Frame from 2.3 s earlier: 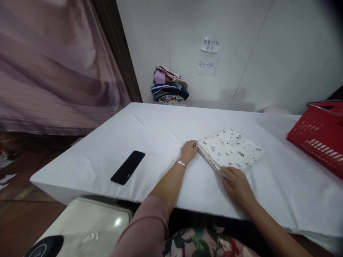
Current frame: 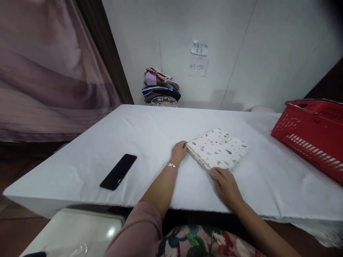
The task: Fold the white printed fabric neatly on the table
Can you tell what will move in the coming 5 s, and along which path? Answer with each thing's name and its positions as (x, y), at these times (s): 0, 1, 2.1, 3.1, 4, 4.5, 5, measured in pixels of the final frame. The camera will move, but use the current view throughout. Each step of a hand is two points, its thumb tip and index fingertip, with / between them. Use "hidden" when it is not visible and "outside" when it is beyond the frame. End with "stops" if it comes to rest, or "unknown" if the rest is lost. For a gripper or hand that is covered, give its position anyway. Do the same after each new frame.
folded white printed fabric: (218, 150) (217, 148) (212, 151) (200, 149) stops
left hand: (185, 147)/(188, 144) (200, 152)/(202, 149) (188, 139)/(187, 132) (208, 169)/(212, 163) (226, 166)/(225, 165) stops
right hand: (217, 180)/(210, 170) (216, 163)/(215, 153) (238, 150)/(239, 146) (231, 161)/(233, 169) (229, 169)/(228, 167) stops

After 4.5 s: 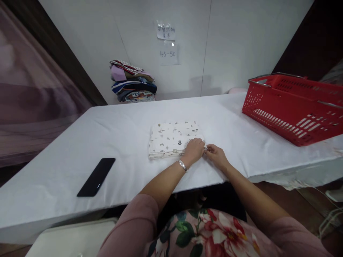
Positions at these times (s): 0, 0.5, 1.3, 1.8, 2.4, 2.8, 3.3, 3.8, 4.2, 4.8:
left hand: (203, 148)/(203, 147) (202, 150)/(203, 148) (188, 151)/(191, 149) (158, 156)/(161, 152) (151, 152)/(149, 155) (153, 153)/(151, 156) (151, 154)/(149, 152) (152, 154)/(150, 150) (152, 153)/(154, 142) (165, 147)/(165, 141)
right hand: (205, 151)/(205, 149) (206, 151)/(205, 150) (204, 149)/(204, 143) (203, 150)/(204, 143) (203, 150)/(203, 143) (203, 150)/(203, 143) (203, 150)/(201, 144) (205, 149)/(203, 144) (206, 150)/(203, 145) (200, 146)/(195, 140)

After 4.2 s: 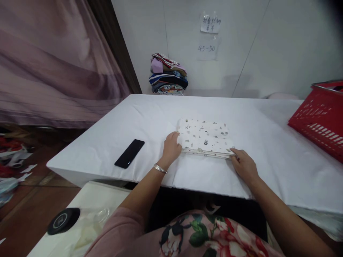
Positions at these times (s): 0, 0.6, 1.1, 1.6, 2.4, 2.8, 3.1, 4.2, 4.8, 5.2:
left hand: (177, 144)/(180, 134) (190, 142)/(190, 136) (191, 142)/(190, 136) (192, 132)/(188, 126) (190, 126)/(183, 121) (190, 127)/(183, 121) (190, 127)/(184, 121) (177, 149)/(182, 145) stops
right hand: (233, 156)/(230, 150) (228, 150)/(223, 142) (211, 141)/(212, 134) (209, 129)/(213, 122) (211, 129)/(216, 124) (211, 130)/(214, 125) (207, 141)/(209, 134) (199, 150)/(195, 148) stops

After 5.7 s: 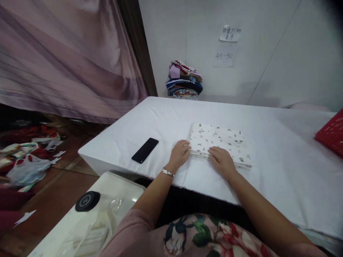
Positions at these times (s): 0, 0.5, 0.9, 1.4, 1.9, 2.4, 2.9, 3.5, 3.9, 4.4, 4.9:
left hand: (187, 150)/(192, 149) (189, 149)/(194, 148) (201, 154)/(203, 146) (200, 154)/(202, 146) (196, 149)/(198, 151) (200, 140)/(199, 135) (200, 141)/(199, 135) (207, 130)/(201, 124) (207, 131)/(201, 124) (206, 131)/(201, 125) (202, 135)/(199, 128)
right hand: (211, 155)/(207, 151) (211, 155)/(206, 151) (214, 155)/(210, 148) (233, 161)/(231, 153) (232, 153)/(229, 148) (209, 152)/(207, 146) (226, 136)/(228, 131) (226, 137)/(229, 132) (213, 132)/(215, 126) (208, 133)/(210, 128) (207, 134)/(209, 127)

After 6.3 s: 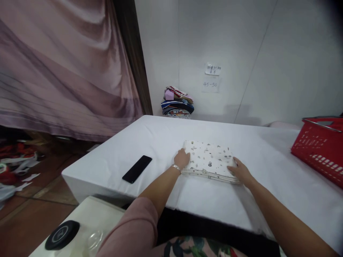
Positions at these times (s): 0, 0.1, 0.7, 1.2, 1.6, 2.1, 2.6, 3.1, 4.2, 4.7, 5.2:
folded white printed fabric: (211, 161) (214, 161) (219, 164) (220, 164) (219, 164) (219, 164) (217, 165) (216, 165) (216, 165) (218, 169) (218, 169)
left hand: (189, 153)/(185, 151) (192, 158)/(187, 156) (196, 168)/(192, 162) (188, 151)/(188, 146) (188, 149)/(192, 146) (189, 148)/(193, 145) (198, 159)/(200, 155) (202, 165)/(203, 159) (197, 162)/(190, 153) (202, 164)/(199, 154) (202, 168)/(200, 159)
right hand: (230, 164)/(235, 157) (234, 163)/(239, 156) (210, 179)/(207, 168) (201, 187)/(196, 173) (202, 188)/(195, 176) (202, 189)/(194, 176) (203, 188)/(195, 175) (211, 183)/(208, 174) (239, 166)/(242, 166) (233, 171)/(235, 161) (223, 173)/(223, 165)

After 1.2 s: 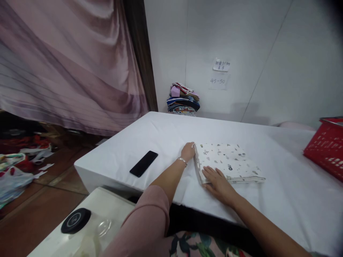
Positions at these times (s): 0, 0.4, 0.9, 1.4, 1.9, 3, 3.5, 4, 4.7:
left hand: (193, 148)/(194, 143) (194, 146)/(198, 144) (195, 145)/(199, 143) (204, 157)/(206, 152) (208, 162)/(209, 156) (203, 159)/(195, 150) (208, 162)/(205, 151) (208, 166)/(205, 157) (208, 166)/(205, 157)
right hand: (207, 184)/(201, 171) (208, 186)/(200, 173) (207, 186)/(200, 173) (209, 185)/(201, 172) (217, 180)/(213, 172) (246, 165)/(249, 166) (240, 170)/(242, 160) (229, 171)/(229, 163) (217, 155)/(218, 149)

